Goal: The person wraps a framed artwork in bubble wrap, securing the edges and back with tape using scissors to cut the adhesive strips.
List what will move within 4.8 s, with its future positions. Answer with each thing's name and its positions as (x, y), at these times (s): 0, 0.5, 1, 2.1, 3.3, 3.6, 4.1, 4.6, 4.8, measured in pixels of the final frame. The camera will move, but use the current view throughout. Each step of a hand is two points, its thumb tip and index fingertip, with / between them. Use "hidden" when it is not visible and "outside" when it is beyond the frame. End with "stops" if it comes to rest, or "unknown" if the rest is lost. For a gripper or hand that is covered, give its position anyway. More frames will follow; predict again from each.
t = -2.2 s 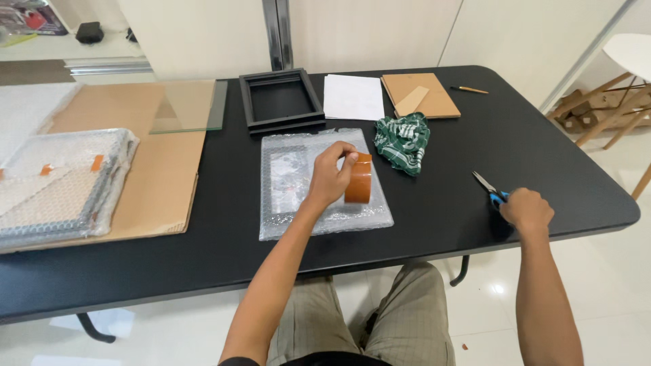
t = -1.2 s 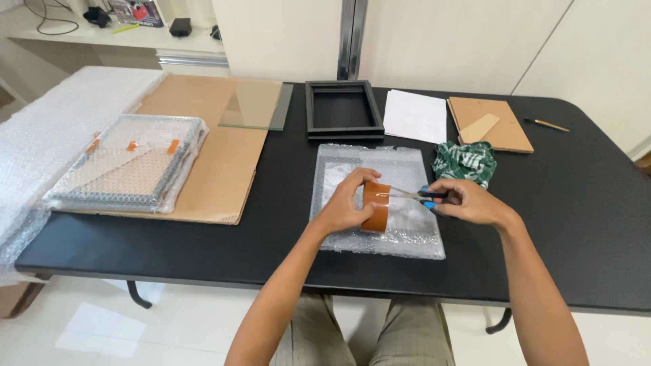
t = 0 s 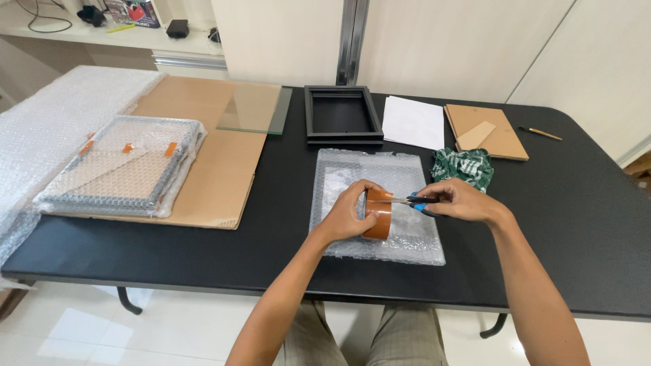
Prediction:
brown packing tape roll: (375, 215) (378, 216) (381, 218) (375, 221) (280, 196) stops
blue-handled scissors: (411, 201) (413, 201) (443, 203) (464, 218) stops
short brown tape strip: hidden hidden (386, 196) (395, 193) (426, 228) (437, 237) (433, 219) (444, 257) (441, 258)
left hand: (380, 219)/(383, 194) (380, 219)/(382, 195) (382, 223)/(383, 194) (375, 229)/(367, 176) (406, 269)/(400, 250) (409, 259)/(408, 254) (427, 254)/(424, 244) (422, 246)/(416, 246) (423, 245)/(417, 246)
right hand: (424, 208)/(411, 202) (426, 208)/(414, 202) (453, 218)/(444, 202) (381, 215)/(401, 198) (433, 256)/(430, 230) (445, 275)/(445, 239) (438, 255)/(441, 226) (448, 265)/(451, 257) (440, 264)/(448, 256)

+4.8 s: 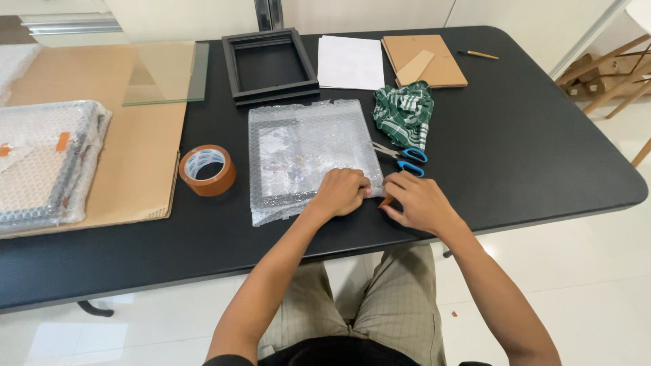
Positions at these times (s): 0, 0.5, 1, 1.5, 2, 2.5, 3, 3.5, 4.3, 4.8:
short brown tape strip: (386, 201) (383, 179) (376, 193) (376, 190) (376, 189) (375, 186) (377, 190) (386, 190) (379, 178) (375, 188)
right hand: (385, 207)/(391, 198) (388, 193)/(387, 178) (382, 191)/(381, 188) (382, 186)/(377, 182) (381, 186)/(379, 183) (377, 180)/(375, 180) (384, 187)/(384, 188) (384, 191)/(389, 193) (379, 188)/(376, 175) (373, 177)/(371, 175)

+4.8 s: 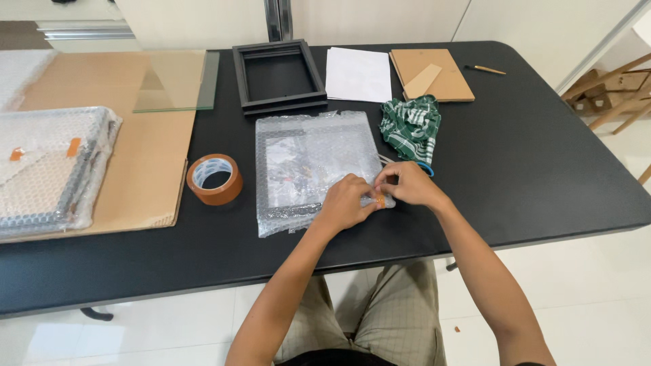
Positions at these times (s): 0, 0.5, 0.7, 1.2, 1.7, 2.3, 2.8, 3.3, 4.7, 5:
brown packing tape roll: (215, 179) (215, 179) (215, 179) (215, 179) (218, 175) (301, 149) (340, 167) (329, 127) (329, 151) (331, 153)
left hand: (378, 208)/(371, 200) (380, 206)/(374, 198) (381, 206)/(375, 195) (336, 198)/(328, 168) (230, 186)/(224, 181) (262, 131)/(290, 130) (329, 154)/(344, 151) (337, 144)/(321, 122) (329, 140)/(325, 142) (332, 135)/(327, 135)
right hand: (379, 190)/(376, 188) (373, 193)/(377, 186) (377, 187)/(382, 178) (379, 205)/(379, 197) (274, 190)/(263, 177) (304, 180)/(323, 127) (360, 156)/(350, 123) (334, 137)/(345, 113) (334, 140)/(336, 146) (338, 134)/(340, 138)

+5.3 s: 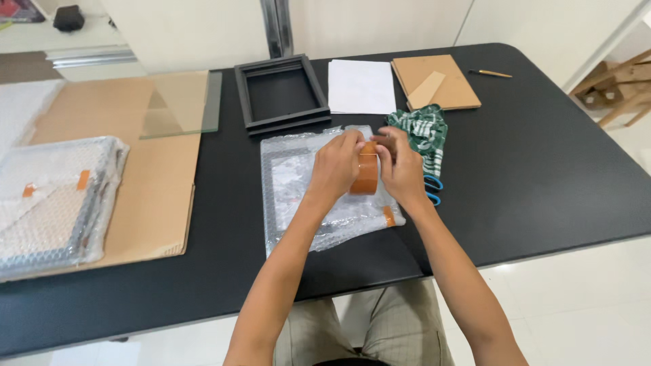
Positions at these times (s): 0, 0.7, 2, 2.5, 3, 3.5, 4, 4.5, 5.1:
brown packing tape roll: (364, 170) (411, 188) (424, 197) (425, 197) (426, 197) (425, 198) (433, 194) (438, 199) (438, 199)
blue-handled scissors: (432, 189) (438, 188) (464, 186) (466, 186) (483, 187) (456, 182) (476, 196) stops
short brown tape strip: hidden hidden hidden hidden (437, 168) (436, 167) (401, 166) (362, 171) hidden
left hand: (364, 143)/(360, 143) (422, 160)/(419, 164) (432, 198)/(434, 172) (433, 198)/(434, 171) (434, 201)/(435, 168) (433, 204)/(435, 168) (390, 190)/(401, 165) (342, 206)/(340, 166) (281, 266)/(272, 250)
right hand: (379, 143)/(380, 132) (448, 200)/(448, 189) (479, 193)/(470, 188) (482, 192)/(473, 191) (495, 199)/(491, 189) (463, 183)/(464, 183) (420, 210)/(425, 200) (370, 169)/(371, 166) (305, 244)/(297, 235)

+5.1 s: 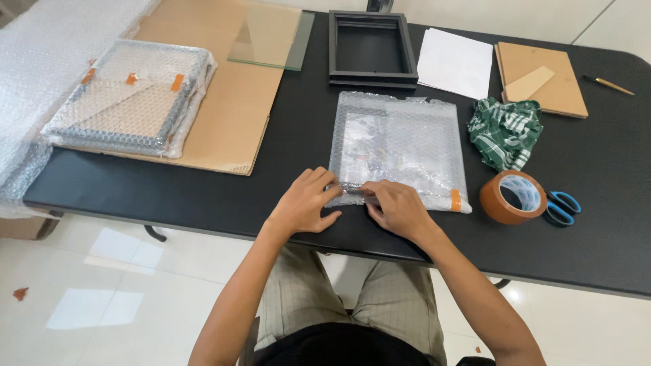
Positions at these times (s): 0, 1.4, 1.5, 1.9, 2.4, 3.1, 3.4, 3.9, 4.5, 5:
short brown tape strip: hidden (349, 179) (353, 178) (373, 177) (398, 190) (410, 182) (394, 189) stops
left hand: (341, 213)/(337, 196) (334, 183)/(337, 177) (334, 186)/(337, 181) (351, 197)/(348, 179) (363, 190)/(358, 189) (386, 193)/(382, 192) (386, 192)/(384, 191) (385, 190)/(384, 191) (386, 191)/(387, 195) (392, 202)/(387, 190)
right hand: (368, 201)/(364, 190) (349, 196)/(354, 180) (351, 193)/(358, 179) (375, 201)/(377, 177) (391, 215)/(401, 191) (405, 186)/(410, 183) (394, 191)/(396, 188) (395, 187)/(398, 187) (396, 182)/(394, 185) (394, 184)/(402, 180)

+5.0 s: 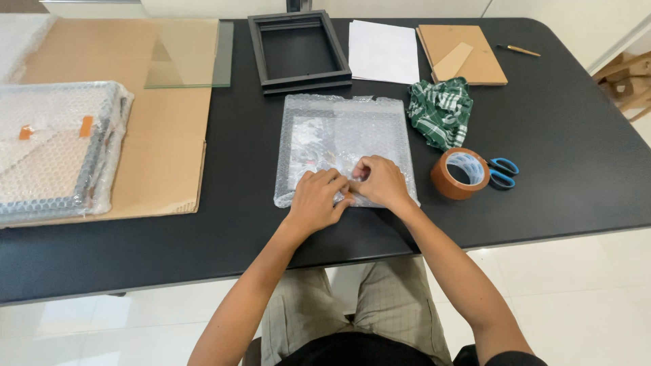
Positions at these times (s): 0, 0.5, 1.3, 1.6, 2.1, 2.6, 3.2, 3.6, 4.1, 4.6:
brown packing tape roll: (460, 173) (460, 173) (460, 173) (462, 171) (444, 161) (381, 136) (359, 133) (365, 137) (371, 136) (371, 140)
left hand: (352, 203)/(344, 192) (349, 208)/(349, 187) (381, 199)/(375, 194) (394, 179)/(394, 179) (453, 175)/(439, 127) (392, 158)/(385, 103) (374, 152)/(363, 105) (375, 153)/(365, 108) (379, 150)/(379, 119) (373, 124)/(374, 126)
right hand: (349, 185)/(356, 179) (350, 194)/(353, 193) (405, 200)/(404, 190) (458, 185)/(463, 173) (470, 176)/(463, 171) (403, 131)/(400, 121) (380, 129)/(384, 134) (384, 131)/(391, 110) (385, 125)/(385, 131) (383, 123)/(383, 129)

